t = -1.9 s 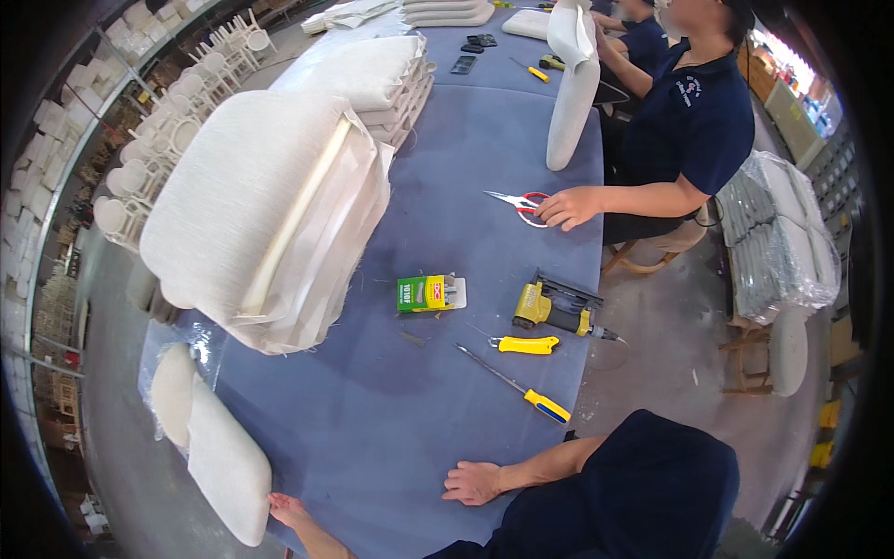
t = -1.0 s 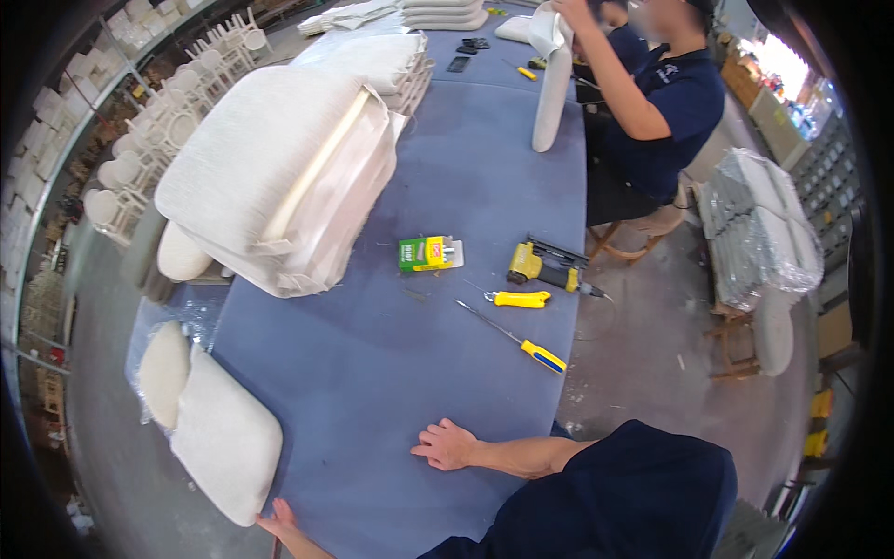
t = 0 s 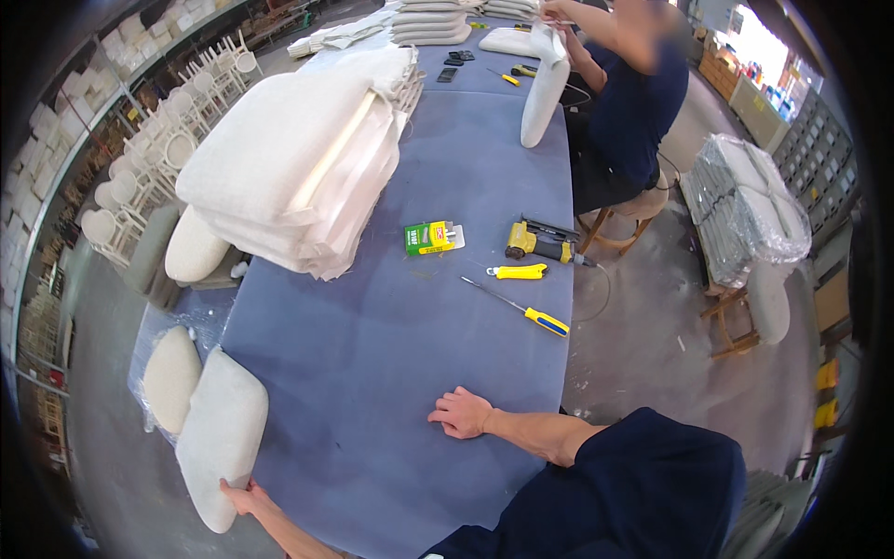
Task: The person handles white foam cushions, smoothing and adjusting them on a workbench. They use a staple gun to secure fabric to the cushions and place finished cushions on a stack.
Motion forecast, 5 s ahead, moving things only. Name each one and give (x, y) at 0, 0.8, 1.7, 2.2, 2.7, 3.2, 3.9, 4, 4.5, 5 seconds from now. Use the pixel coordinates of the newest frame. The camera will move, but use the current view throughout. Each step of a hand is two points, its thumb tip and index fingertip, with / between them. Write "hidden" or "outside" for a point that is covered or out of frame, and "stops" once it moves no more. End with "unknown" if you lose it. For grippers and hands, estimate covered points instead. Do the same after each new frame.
light gray fabric-covered cushion: (222, 436) outside (425, 492) (424, 548) (427, 516) (400, 554) (390, 554) outside outside (423, 482)
left hand: (218, 476)/(237, 485) outside outside outside outside (437, 539)/(386, 533) (438, 527)/(401, 529) (446, 530)/(411, 535) (491, 534)/(453, 544) (492, 535)/(466, 547)
right hand: (445, 425)/(432, 420) (419, 398)/(408, 386) (500, 304)/(471, 297) (520, 375)/(497, 413) (486, 326)/(467, 364) (626, 423)/(465, 372) (424, 549)/(353, 521) (424, 542)/(384, 520) (380, 431)/(362, 419) (381, 423)/(373, 415)

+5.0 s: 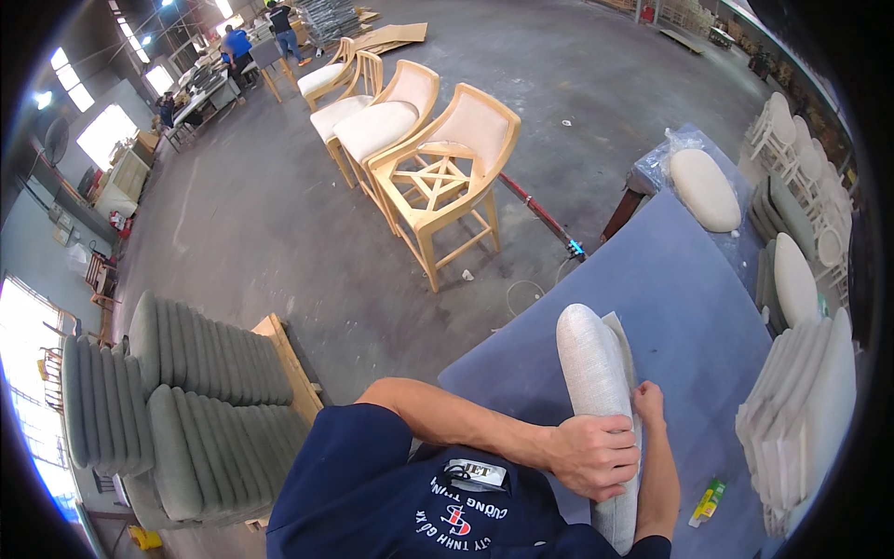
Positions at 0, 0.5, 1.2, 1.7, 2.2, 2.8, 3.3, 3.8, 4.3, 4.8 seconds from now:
light gray fabric-covered cushion: (603, 412) (601, 412) (578, 419) (582, 414) (598, 427) (607, 425) (669, 435) (662, 426) (647, 396) (654, 408)
left hand: (613, 487)/(621, 463) (607, 490)/(621, 464) (623, 487)/(621, 465) (628, 475)/(624, 455) (655, 468)/(649, 447) (673, 454)/(677, 425) (720, 386)/(736, 332) (651, 455)/(667, 381) (634, 414)/(636, 364) (639, 452)/(642, 398)
right hand: (631, 389)/(637, 384) (639, 388)/(641, 386) (622, 375)/(625, 389) (624, 374)/(626, 386) (632, 409)/(631, 413) (632, 396)/(630, 406) (685, 419)/(650, 402) (711, 453)/(701, 397) (688, 413)/(672, 374) (703, 440)/(688, 400)

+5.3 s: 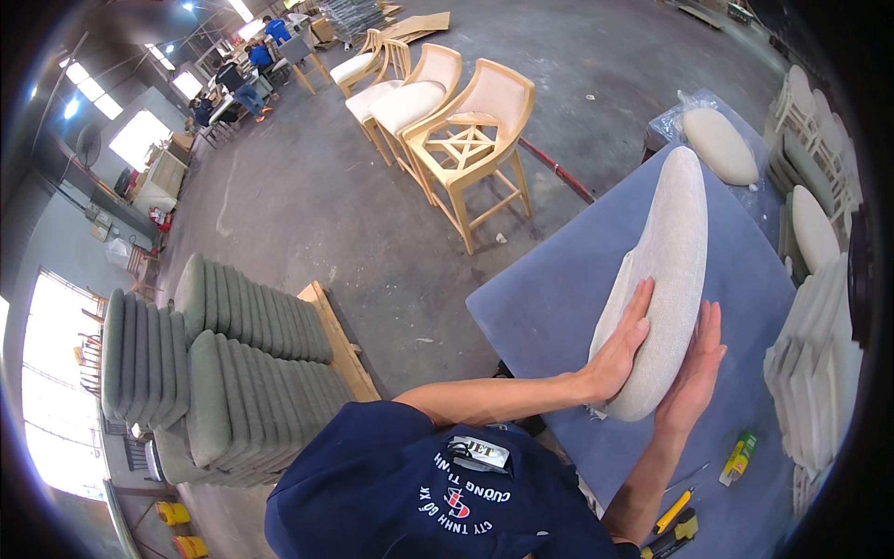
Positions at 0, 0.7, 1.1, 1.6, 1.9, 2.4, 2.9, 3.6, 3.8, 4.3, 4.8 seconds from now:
light gray fabric-covered cushion: (659, 286) (670, 288) (671, 289) (679, 296) (679, 303) (685, 304) (673, 313) (666, 317) (663, 315) (691, 315) (673, 306)
right hand: (729, 347)/(711, 305) (726, 328)/(715, 290) (738, 315)/(725, 279) (727, 313)/(720, 283) (757, 315)/(746, 275) (706, 325)/(698, 293) (687, 328)/(680, 296) (661, 335)/(671, 307) (726, 369)/(739, 322) (713, 367)/(717, 324) (675, 355)/(685, 315)

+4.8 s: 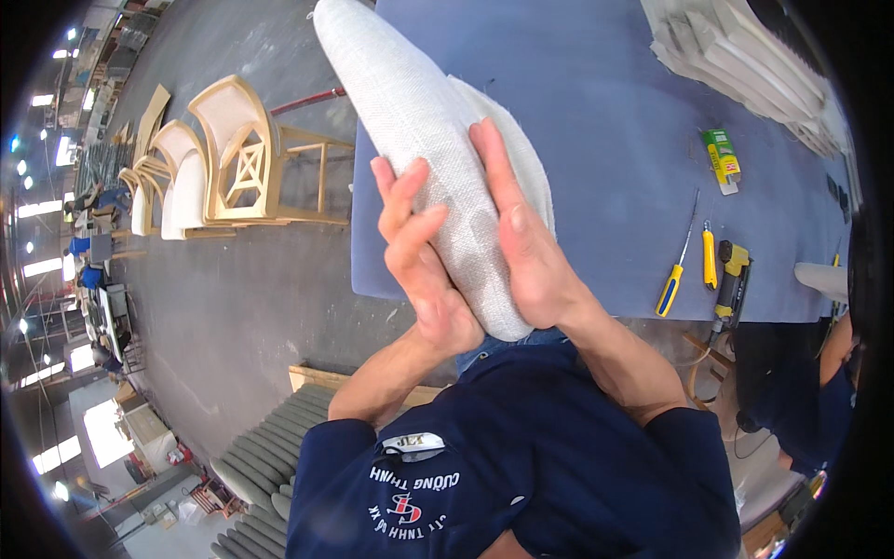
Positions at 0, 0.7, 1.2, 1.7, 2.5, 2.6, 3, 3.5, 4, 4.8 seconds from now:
light gray fabric-covered cushion: (440, 161) (447, 178) (417, 189) (407, 184) (435, 183) (437, 174) (486, 176) (438, 174) (432, 180) (427, 170)
left hand: (429, 306)/(441, 200) (433, 363)/(454, 318) (409, 367)/(436, 329) (421, 360)/(447, 324) (481, 333)/(481, 301) (505, 324)/(503, 288) (481, 328)/(482, 291) (482, 330)/(490, 293) (461, 337)/(472, 302) (423, 356)/(471, 309)
right hand: (508, 208)/(490, 130) (429, 294)/(423, 167) (540, 172)/(556, 154) (526, 175)/(530, 171) (529, 164)/(534, 172) (532, 163)/(536, 170) (492, 234)/(475, 158) (526, 187)/(518, 180) (528, 207)/(519, 190) (539, 201)/(531, 189)

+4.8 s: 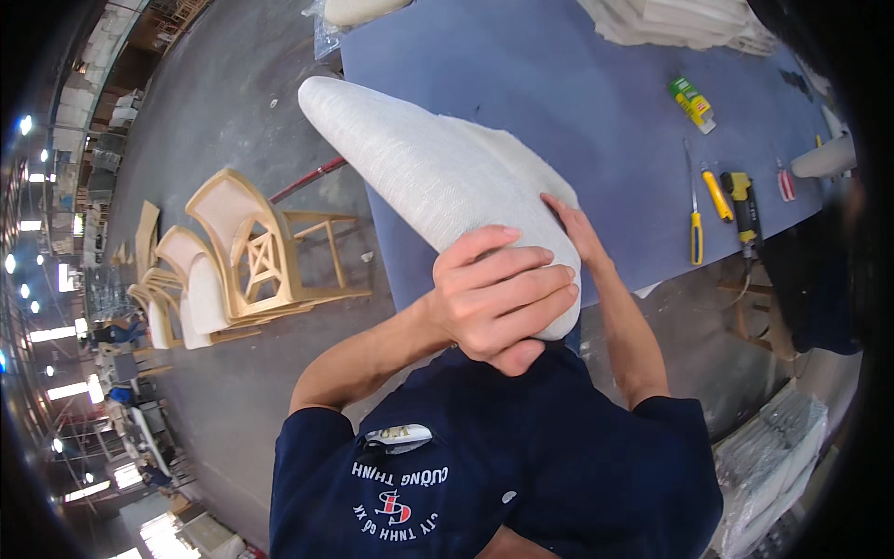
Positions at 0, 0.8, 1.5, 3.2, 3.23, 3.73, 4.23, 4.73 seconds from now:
light gray fabric-covered cushion: (461, 196) (431, 184) (442, 141) (463, 220) (465, 216) (460, 205) (491, 216) (488, 230)
left hand: (541, 337)/(562, 286) (454, 251)/(490, 201) (503, 204)/(530, 162) (529, 252)/(506, 186) (532, 243)/(507, 180) (537, 214)/(507, 188) (527, 245)/(501, 212) (522, 248)/(498, 215)
right hand: (559, 201)/(547, 194) (598, 344)/(602, 135) (535, 245)/(572, 151) (638, 224)/(613, 199) (639, 225)/(614, 199) (566, 155)/(546, 154) (504, 167)/(500, 152) (483, 167)/(502, 161)

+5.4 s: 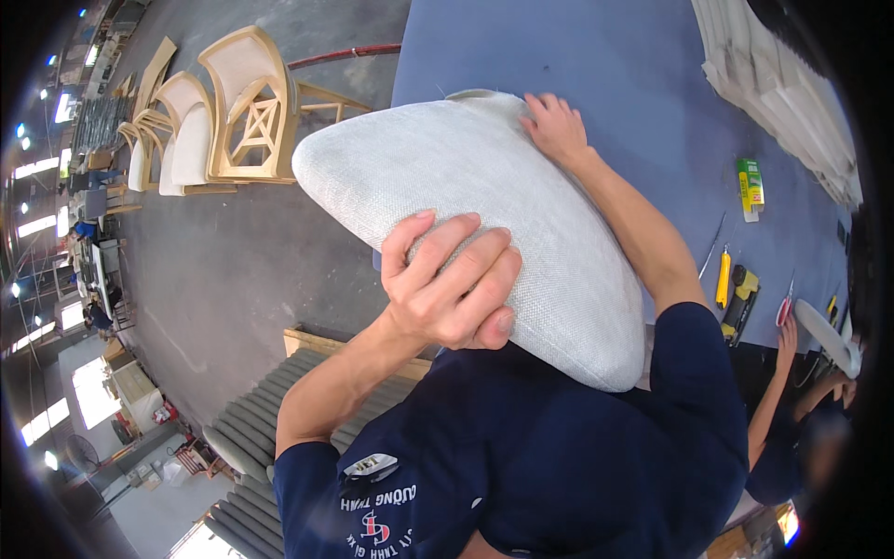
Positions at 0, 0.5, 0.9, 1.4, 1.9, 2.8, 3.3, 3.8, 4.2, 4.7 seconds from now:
light gray fabric-covered cushion: (489, 231) (491, 231) (495, 216) (434, 227) (434, 197) (387, 168) (407, 174) (431, 183) (436, 188) (475, 210)
left hand: (506, 304)/(506, 258) (505, 306)/(505, 257) (517, 304)/(515, 248) (466, 354)/(476, 313) (368, 290)/(350, 241) (375, 229)/(384, 150) (391, 209)/(413, 185) (400, 202)/(414, 187) (389, 207)/(408, 194) (391, 198)/(408, 190)
right hand: (519, 115)/(530, 100) (544, 157)/(539, 142) (548, 149)/(544, 140) (457, 223)/(433, 135) (460, 215)/(444, 137) (358, 117)/(371, 101) (347, 94)/(360, 68) (399, 142)/(403, 115) (461, 60)/(474, 39) (506, 114)/(514, 109)

